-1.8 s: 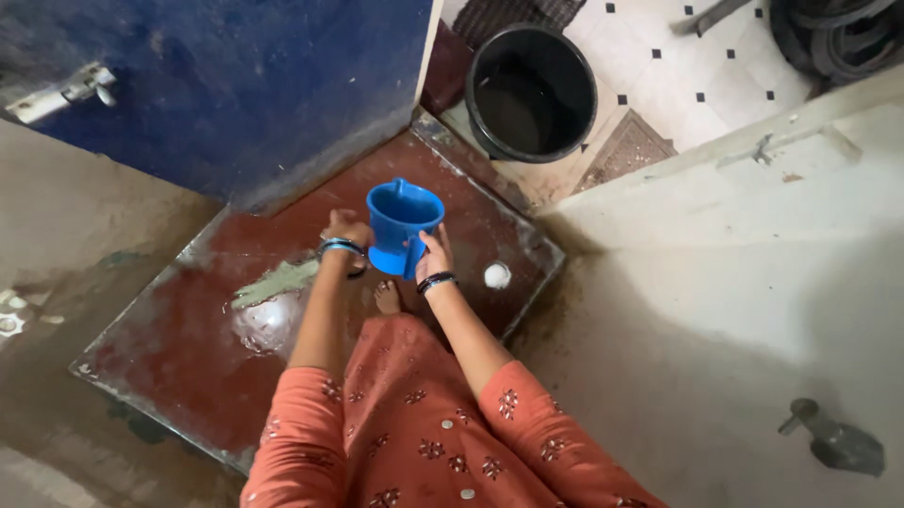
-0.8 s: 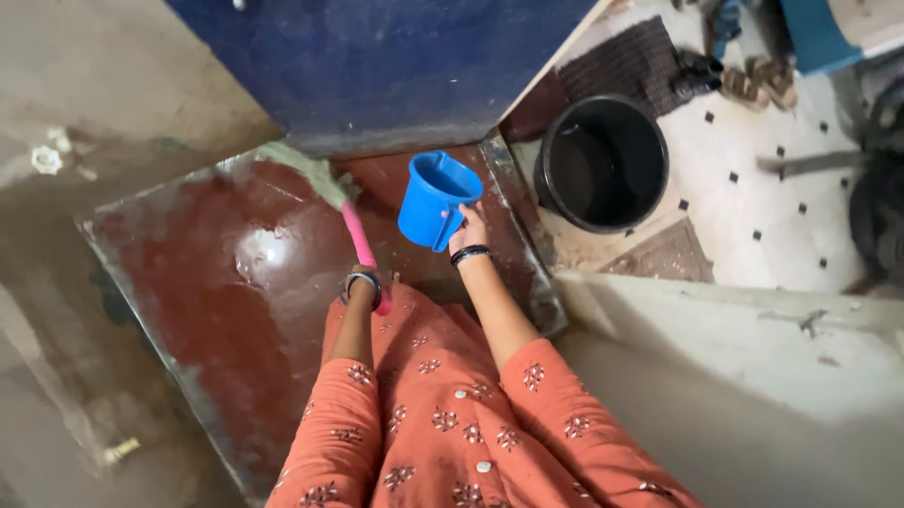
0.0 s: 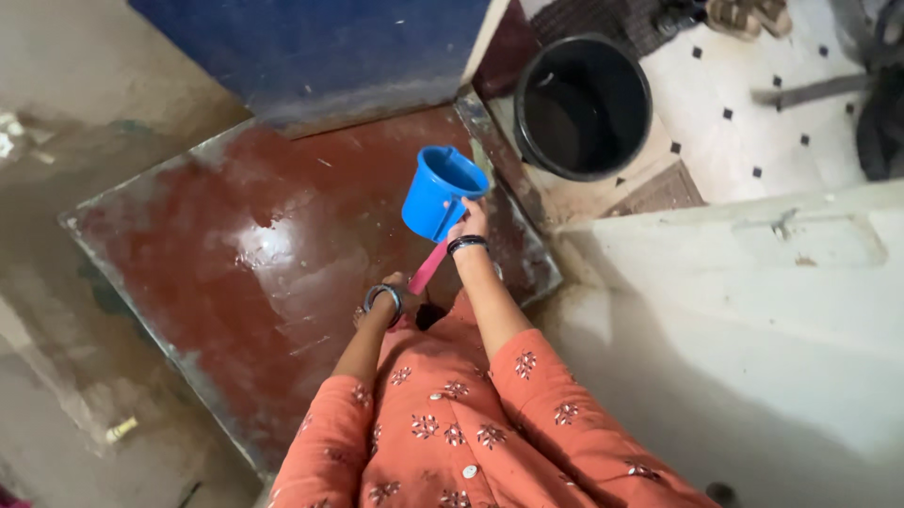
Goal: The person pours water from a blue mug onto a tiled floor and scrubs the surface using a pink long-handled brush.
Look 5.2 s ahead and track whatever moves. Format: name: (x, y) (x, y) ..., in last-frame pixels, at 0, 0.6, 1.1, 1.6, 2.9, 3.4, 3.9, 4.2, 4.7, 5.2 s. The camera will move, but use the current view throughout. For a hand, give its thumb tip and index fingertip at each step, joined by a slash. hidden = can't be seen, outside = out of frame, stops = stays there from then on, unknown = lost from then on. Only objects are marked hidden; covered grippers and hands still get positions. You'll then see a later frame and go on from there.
blue plastic mug: (442, 193) (439, 211) (426, 217) (423, 220) (581, 105) (591, 106) (567, 129) (584, 132) (584, 136) (539, 116)
pink long-handled brush: (442, 248) (401, 207) (456, 296) (381, 258) (555, 25) (536, 54) (500, 100) (501, 95) (486, 100) (484, 103)
left hand: (414, 301)/(404, 296) (376, 263)/(375, 258) (362, 326)/(369, 310) (336, 310)/(345, 278) (591, 25)/(583, 19) (591, 72)/(594, 47) (545, 96)/(551, 81) (531, 93)/(534, 74) (509, 99)/(510, 84) (509, 102)/(510, 89)
right hand: (465, 196)/(474, 186) (461, 226)/(471, 209) (445, 231)/(456, 216) (435, 239)/(455, 224) (586, 118)/(604, 128) (584, 117)/(604, 125) (558, 144)/(580, 139) (571, 145)/(580, 128) (562, 150)/(567, 131) (519, 119)/(547, 113)

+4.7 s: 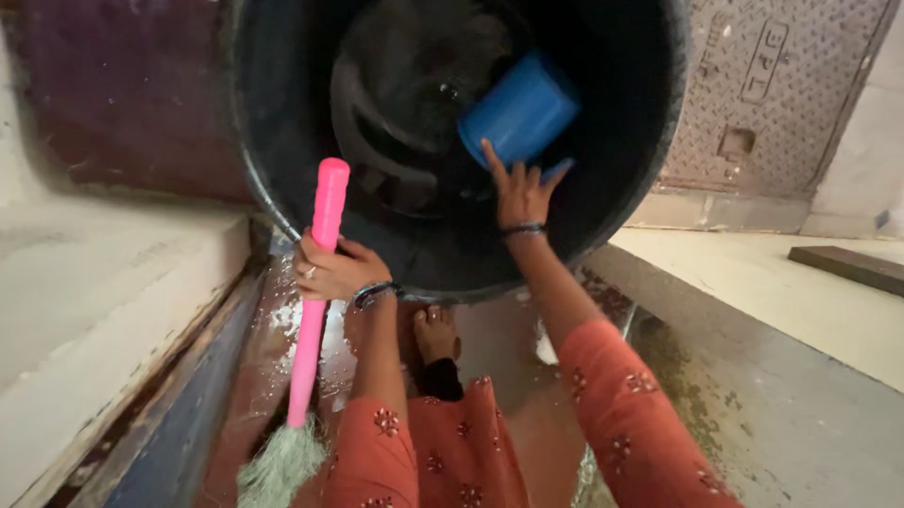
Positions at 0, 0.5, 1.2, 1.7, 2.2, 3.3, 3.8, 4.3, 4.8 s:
blue plastic mug: (518, 116) (403, 153) (456, 160) outside outside outside outside outside outside
pink long-handled brush: (309, 336) (314, 346) (317, 378) outside outside outside outside outside outside
left hand: (335, 244)/(303, 240) (341, 252)/(315, 247) (376, 234)/(333, 216) outside outside outside outside outside outside
right hand: (504, 179)/(480, 147) (381, 192)/(411, 136) (484, 235)/(509, 161) outside outside outside outside outside outside

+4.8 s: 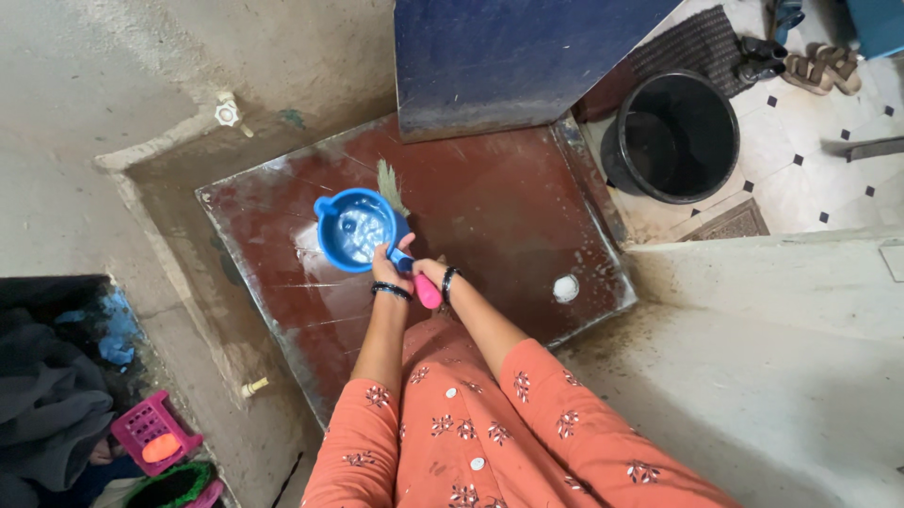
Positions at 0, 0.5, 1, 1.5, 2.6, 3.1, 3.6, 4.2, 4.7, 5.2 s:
blue plastic mug: (360, 230) (348, 239) (308, 273) (322, 252) (350, 258) (425, 207) (458, 206) (506, 146) (540, 153) (542, 163)
pink long-handled brush: (405, 240) (412, 238) (356, 252) (397, 237) (393, 228) (479, 221) (523, 216) (542, 183) (588, 228) (550, 187)
left hand: (384, 240)/(406, 234) (350, 246)/(358, 255) (325, 258)/(322, 276) (336, 252)/(321, 263) (370, 249)/(368, 260) (429, 204)/(426, 209) (455, 210)/(456, 211) (505, 152)/(501, 154) (540, 159)/(535, 161) (531, 174)/(528, 173)
right hand: (409, 270)/(406, 270) (427, 252)/(422, 255) (375, 281)/(372, 280) (401, 265)/(399, 266) (417, 256)/(406, 257) (460, 271)/(467, 260) (511, 241)/(512, 244) (529, 207)/(527, 209) (549, 225)/(550, 226) (529, 203)/(533, 196)

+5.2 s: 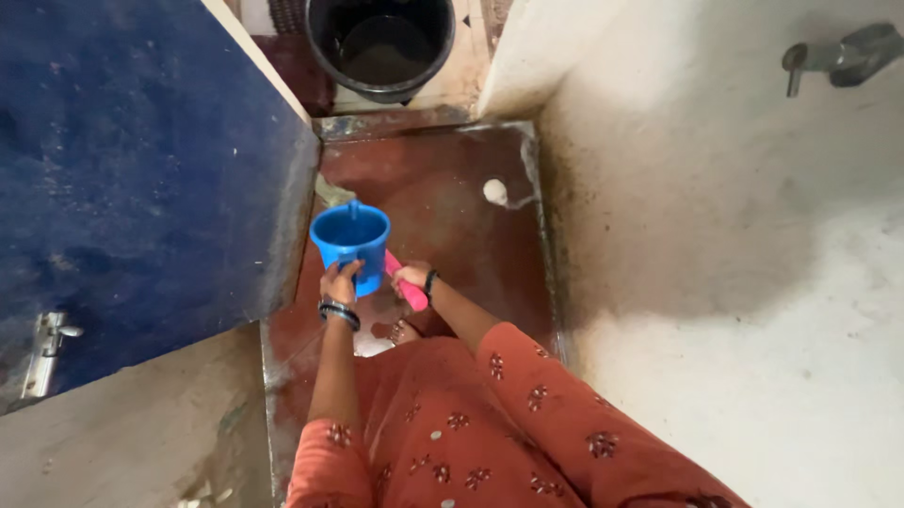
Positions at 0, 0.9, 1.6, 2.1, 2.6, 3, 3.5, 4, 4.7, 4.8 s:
blue plastic mug: (350, 247) (341, 284) (352, 266) (394, 247) (440, 233) (534, 127) (537, 139) (545, 133) (555, 163) (549, 165)
pink long-handled brush: (379, 246) (370, 232) (447, 201) (439, 221) (510, 209) (555, 188) (552, 196) (549, 203) (568, 212) (567, 216)
left hand: (358, 263)/(356, 263) (342, 299)/(343, 294) (361, 282)/(361, 279) (395, 261)/(396, 256) (467, 211)/(447, 208) (573, 108)/(549, 100) (538, 146)/(527, 142) (589, 105)/(559, 95) (583, 149)/(560, 149) (597, 153)/(572, 147)
right hand: (387, 277)/(382, 262) (392, 305)/(392, 269) (433, 246)/(438, 231) (451, 269)/(451, 254) (510, 246)/(506, 243) (553, 241)/(554, 220) (544, 249)/(545, 226) (553, 261)/(550, 240) (567, 270)/(566, 250) (569, 272)/(567, 251)

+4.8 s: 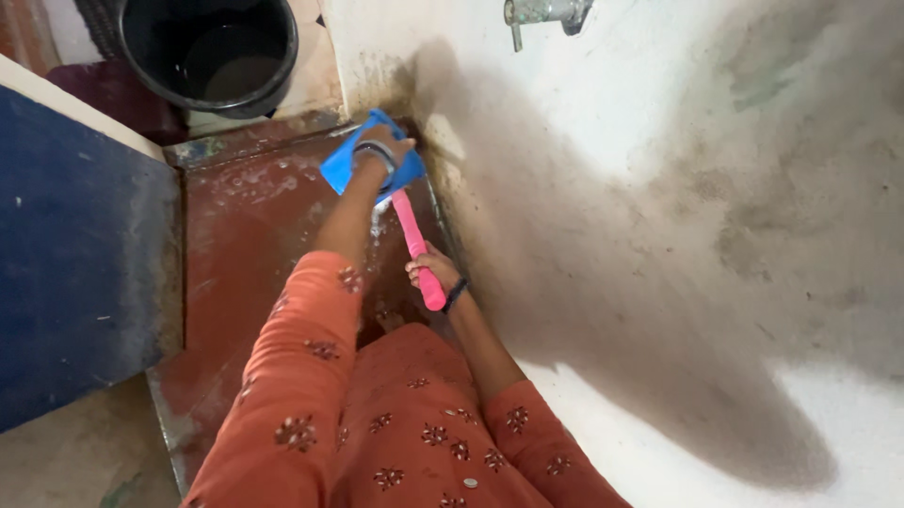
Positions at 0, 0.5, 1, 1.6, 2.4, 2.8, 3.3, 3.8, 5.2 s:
blue plastic mug: (371, 158) (403, 149) (341, 266) (300, 415) (253, 506) outside outside outside (331, 467)
pink long-handled brush: (403, 207) (415, 214) (401, 249) (297, 365) (234, 479) (206, 449) outside outside (272, 448)
left hand: (414, 139)/(393, 136) (448, 140)/(425, 130) (350, 259)/(349, 259) (298, 396)/(307, 394) (255, 497)/(265, 495) (259, 500)/(266, 496) outside (282, 491)/(293, 483) (327, 420)/(335, 422)
right hand: (415, 264)/(413, 242) (425, 273)/(422, 248) (391, 296)/(396, 278) (319, 419)/(315, 393) (271, 475)/(267, 475) (251, 465)/(253, 464) outside (304, 504)/outside (337, 439)/(330, 438)

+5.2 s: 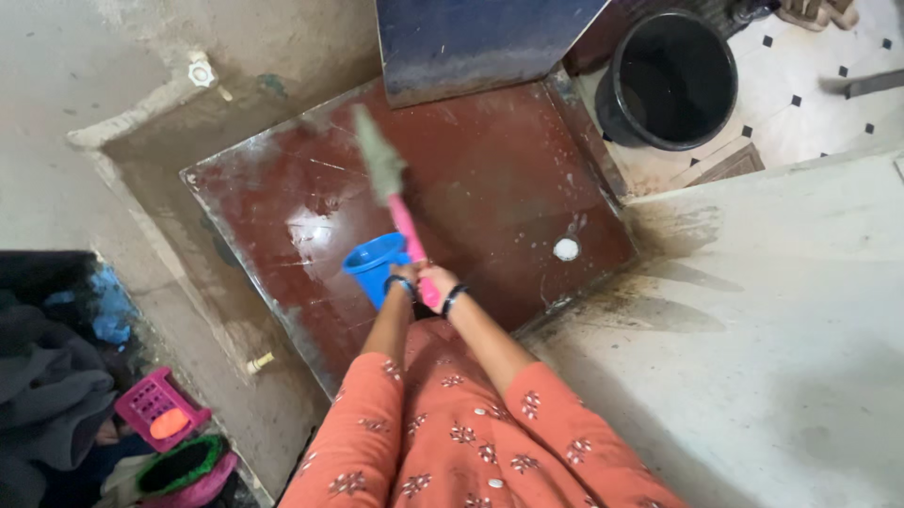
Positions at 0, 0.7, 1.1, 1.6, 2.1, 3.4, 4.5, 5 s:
blue plastic mug: (379, 268) (352, 291) (357, 294) (473, 237) (476, 181) (439, 84) (457, 96) (494, 142)
pink long-handled brush: (400, 212) (342, 224) (353, 237) (508, 192) (512, 142) (525, 82) (534, 112) (599, 197)
left hand: (424, 254)/(419, 262) (395, 269)/(380, 279) (393, 261)/(378, 273) (514, 227)/(491, 230) (519, 193)/(510, 188) (456, 101)/(444, 106) (481, 115)/(468, 114) (505, 167)/(490, 163)
right hand: (416, 268)/(415, 262) (396, 290)/(385, 273) (396, 280)/(390, 273) (505, 233)/(498, 230) (514, 200)/(513, 192) (490, 129)/(497, 130) (482, 141)/(492, 141) (574, 212)/(570, 213)

